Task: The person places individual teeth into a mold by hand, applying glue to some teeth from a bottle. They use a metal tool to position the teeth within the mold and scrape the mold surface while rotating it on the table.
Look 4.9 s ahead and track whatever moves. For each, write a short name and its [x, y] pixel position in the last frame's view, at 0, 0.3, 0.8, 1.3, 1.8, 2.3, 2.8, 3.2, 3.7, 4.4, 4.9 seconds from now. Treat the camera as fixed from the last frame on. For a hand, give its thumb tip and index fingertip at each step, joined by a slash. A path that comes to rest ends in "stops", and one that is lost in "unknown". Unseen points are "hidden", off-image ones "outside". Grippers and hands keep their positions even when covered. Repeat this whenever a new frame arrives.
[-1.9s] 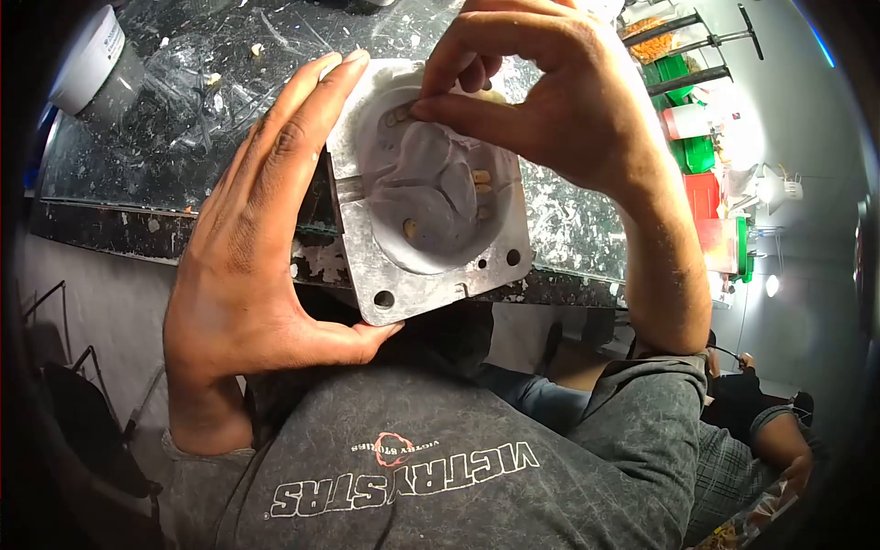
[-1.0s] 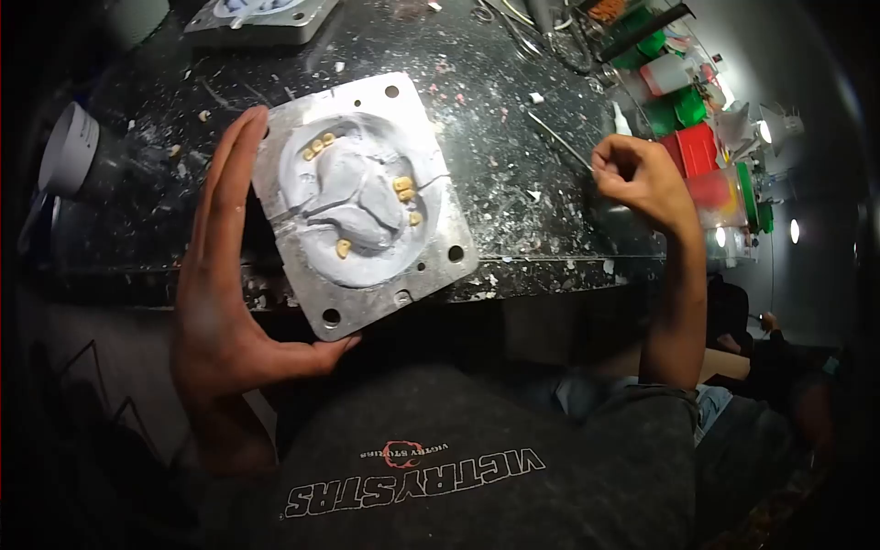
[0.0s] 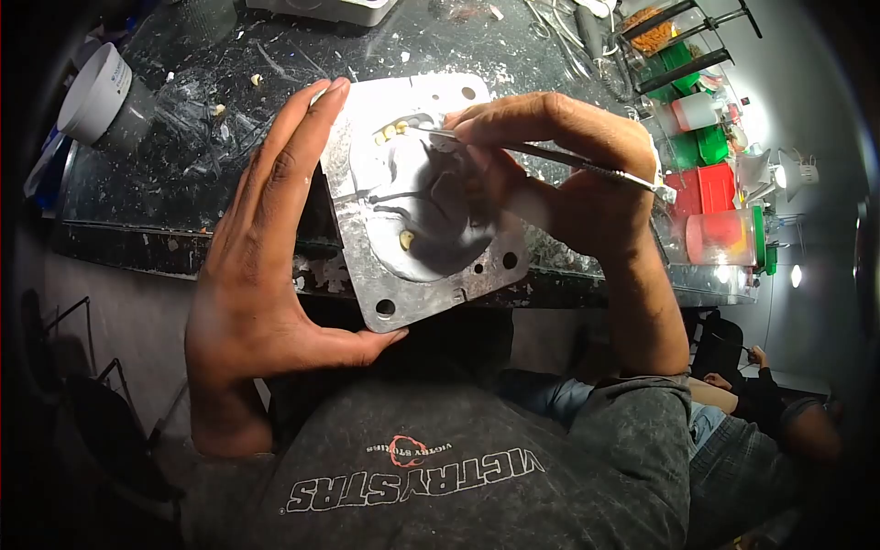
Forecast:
square metal denture mold with yellow teeth: [422, 201] [427, 200] [425, 201] [426, 201] [424, 192] [414, 194] [438, 190] [426, 196] stops
thin metal dental tool: [547, 154] [553, 153] [545, 151] [554, 148] [652, 304] [641, 283] [632, 268] [556, 160] [552, 151] [545, 143] [577, 106]
left hand: [359, 317]/[345, 93] [364, 315]/[350, 91] [369, 325]/[345, 89] [367, 313]/[357, 111] [390, 226]/[362, 50] [397, 129]/[400, 90] [421, 255]/[379, 27] [392, 325]/[346, 61] [393, 320]/[362, 61] [393, 316]/[362, 66] [401, 327]/[342, 45]
right hand: [472, 151]/[473, 126] [483, 155]/[479, 129] [482, 155]/[478, 130] [476, 159]/[478, 132] [636, 282]/[653, 272] [635, 279]/[637, 258] [599, 270]/[618, 242] [488, 157]/[495, 131] [475, 151]/[476, 122] [468, 149]/[474, 125] [506, 118]/[507, 101]

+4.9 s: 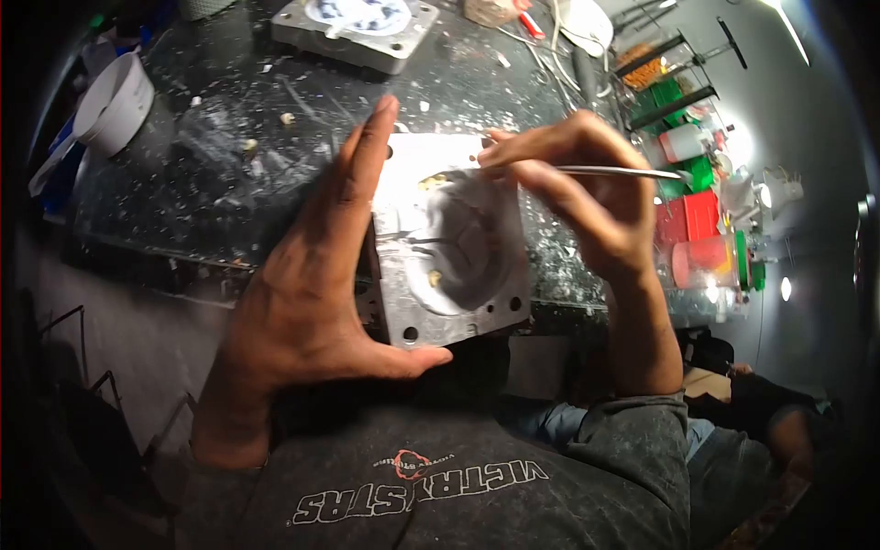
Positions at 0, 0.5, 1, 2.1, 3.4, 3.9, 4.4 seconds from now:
square metal denture mold with yellow teeth: [452, 238] [451, 238] [451, 238] [451, 238] [435, 239] [442, 246] [440, 254]
thin metal dental tool: [577, 169] [590, 138] [532, 124] stops
small ivory artificial tooth: [286, 118] [289, 112] hidden [592, 314] [587, 276] [599, 271] [483, 202]
small ivory artificial tooth: [441, 177] [439, 176] [439, 176] [439, 176] [481, 197] [502, 223] hidden
left hand: [424, 354]/[388, 109] [277, 120]/[271, 96] [366, 231]/[367, 153] [490, 410]/[474, 309] [417, 334]/[351, 196] [378, 343]/[341, 138] [408, 354]/[333, 180]
right hand: [521, 181]/[522, 165] [586, 148]/[580, 137] [583, 164]/[593, 141] [604, 333]/[613, 304] [595, 274]/[600, 270] [601, 268]/[606, 267] [512, 210]/[507, 193]

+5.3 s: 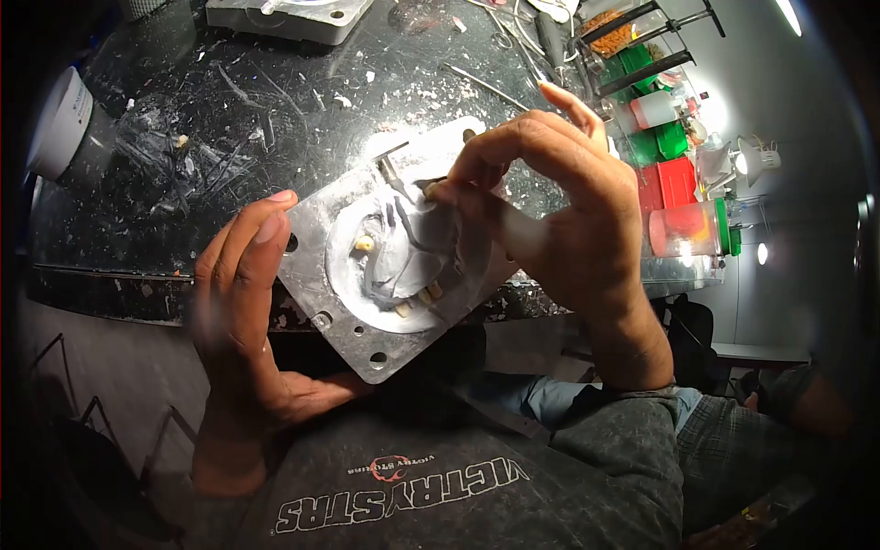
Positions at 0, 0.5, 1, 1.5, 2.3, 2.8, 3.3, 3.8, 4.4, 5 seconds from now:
square metal denture mold with yellow teeth: [399, 249] [397, 247] [384, 223] [376, 214] [386, 207] stops
small ivory artificial tooth: [430, 190] [432, 190] [417, 173] [403, 158] [417, 155] stops
small ivory artificial tooth: [180, 140] [180, 140] [180, 140] [180, 140] [176, 133] [174, 128] [376, 352] [500, 378] [486, 367] [584, 272]
left hand: [381, 333]/[239, 199] [381, 339]/[278, 228] [366, 336]/[309, 222] [379, 372]/[278, 126] [145, 56]/[140, 72] [168, 144]/[168, 128] [271, 369]/[349, 309] [508, 397]/[519, 383] [469, 376]/[478, 364] [310, 460]/[311, 419]
right hand: [456, 192]/[469, 177] [448, 192]/[467, 174] [432, 145]/[454, 136] [581, 289]/[585, 279] [590, 302]/[597, 288] [586, 297]/[593, 285] [408, 370]/[487, 381] [496, 382]/[508, 377] [499, 366]/[515, 357] [610, 247]/[606, 248]

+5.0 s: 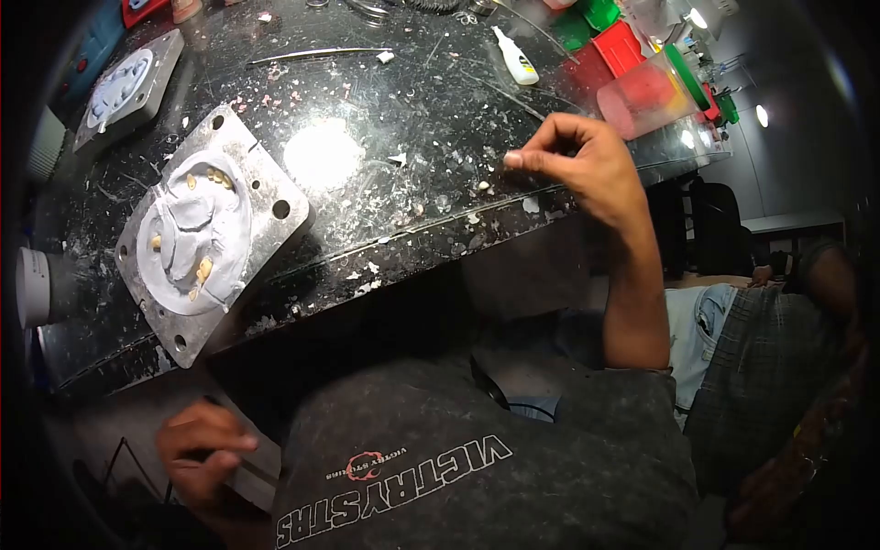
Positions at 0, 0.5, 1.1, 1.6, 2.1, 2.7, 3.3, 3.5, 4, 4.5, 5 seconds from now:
square metal denture mold with yellow teeth: [201, 234] [201, 234] [201, 234] [201, 234] [201, 234] [201, 234] [201, 234] [201, 234] [201, 234] [255, 214] [242, 225]
small white glue bottle: [516, 59] [525, 62] [504, 163] [540, 44] [494, 47] stops
small ivory artificial tooth: [191, 180] [191, 180] [191, 180] [191, 180] [191, 180] [191, 180] [191, 180] [191, 180] [191, 180] [225, 174] [199, 201]
small ivory artificial tooth: [483, 186] [483, 186] [483, 186] [483, 186] [483, 186] [481, 227] [428, 322] [433, 330] [472, 179] [471, 159] [433, 162]
small ivory artificial tooth: [227, 183] [227, 183] [227, 183] [227, 183] [227, 183] [227, 183] [227, 183] [227, 183] [227, 183] [262, 150] [218, 173]
left hand: [237, 465]/[243, 430] [175, 431]/[191, 446] [152, 406]/[170, 426] [128, 424]/[134, 416] [193, 342]/[112, 258] [327, 443]/[286, 370] [402, 329]/[422, 307] [402, 327]/[428, 313] [245, 447]/[160, 383] [238, 342]/[144, 255] [245, 352]/[160, 163]
right hand: [516, 144]/[519, 147] [510, 70]/[516, 58] [501, 181]/[491, 145] [536, 40]/[547, 27] [524, 141]/[529, 125] [484, 236]/[492, 216] [438, 321]/[438, 334] [433, 335]/[446, 332] [480, 172]/[480, 169] [461, 147]/[467, 153] [438, 148]/[442, 154]

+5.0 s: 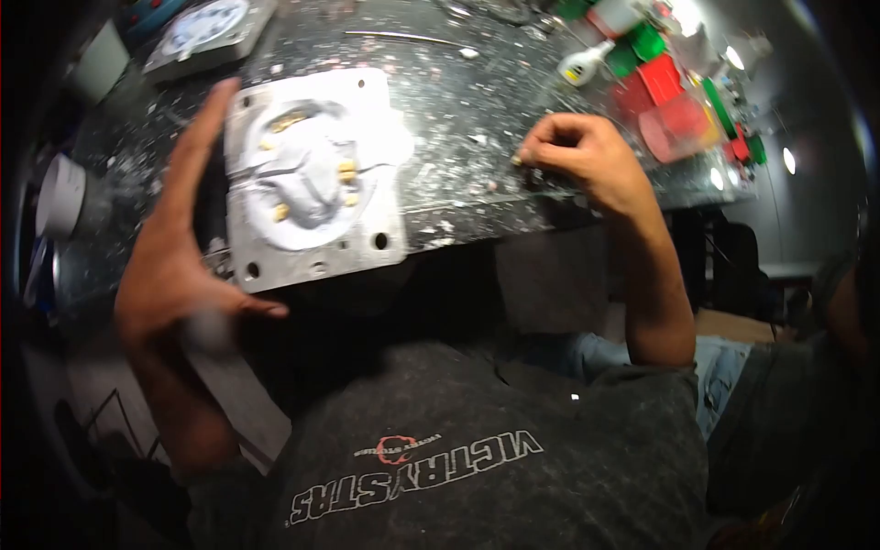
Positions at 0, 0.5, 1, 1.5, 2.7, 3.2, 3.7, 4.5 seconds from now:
square metal denture mold with yellow teeth: [309, 179] [311, 182] [297, 187] [301, 189] [309, 199] [306, 201] stops
double-ended metal spatula tool: hidden hidden hidden hidden [606, 134] [413, 132] [374, 175] [378, 159]
small ivory artificial tooth: [265, 143] [257, 161] [248, 167] [251, 168] [242, 187] stops
small ivory artificial tooth: [517, 159] [430, 113] [316, 115] [309, 117] [281, 125] [291, 125] stops
small ivory artificial tooth: [296, 117] [275, 126] [269, 126] [270, 127] [262, 137] stops
left hand: [283, 316]/[225, 91] [318, 304]/[212, 110] [323, 313]/[194, 122] [319, 310]/[199, 122] [317, 324]/[195, 132] [321, 325]/[194, 132] unknown
right hand: [525, 148]/[525, 153] [424, 115]/[431, 104] [317, 113]/[296, 101] [303, 117]/[303, 106] [627, 150]/[631, 145] [439, 134]/[400, 88] [368, 166]/[348, 142] [367, 158]/[350, 128]

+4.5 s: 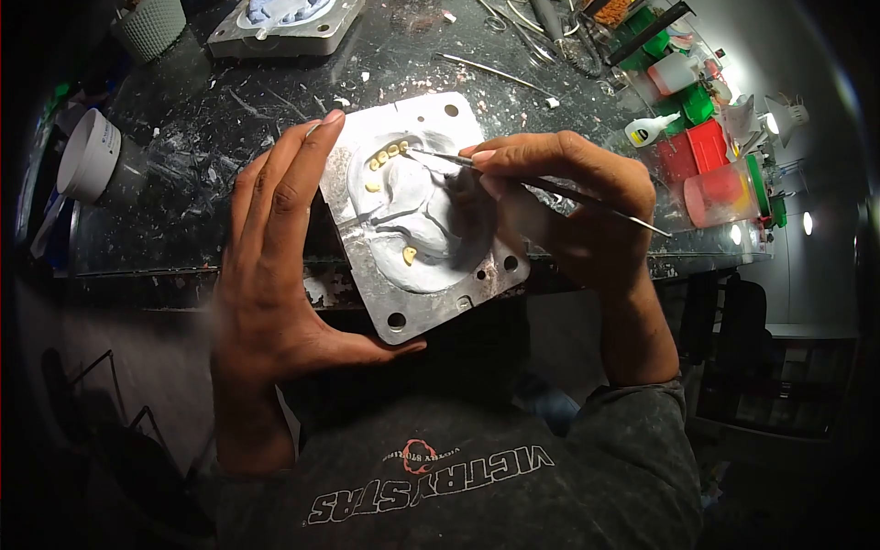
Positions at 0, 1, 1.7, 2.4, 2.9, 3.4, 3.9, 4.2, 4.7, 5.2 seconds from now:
square metal denture mold with yellow teeth: [421, 213] [415, 205] [436, 194] [417, 195] [408, 193] [404, 193] [415, 199] [415, 198] [411, 201] [410, 203]
double-ended metal spatula tool: [542, 184] [618, 268] [580, 259] [576, 242] [530, 129] [531, 123] [535, 137] [532, 131] [522, 95] [532, 105]
small ivory artificial tooth: [371, 187] [385, 156] [375, 166] [365, 176] stops
small ivory artificial tooth: [403, 144] [437, 145] [417, 139] [396, 134] [389, 132] [387, 131] [390, 133] [391, 132] [390, 132] hidden
small ivory artificial tooth: [392, 148] [428, 142] [408, 140] [387, 139] stops
left hand: [396, 342]/[335, 123] [352, 317]/[324, 94] [467, 244]/[402, 155] [408, 349]/[331, 85] [408, 328]/[329, 88] [407, 328]/[336, 87] [401, 319]/[326, 85] [399, 319]/[329, 87] [401, 321]/[334, 87] [396, 329]/[343, 99]
right hand: [489, 187]/[487, 160] [590, 258]/[617, 240] [577, 277]/[592, 259] [540, 242]/[553, 207] [492, 148]/[472, 114] [495, 151]/[468, 118] [479, 144]/[453, 120] [462, 153]/[450, 133] [458, 133]/[433, 113] [437, 139]/[426, 131]

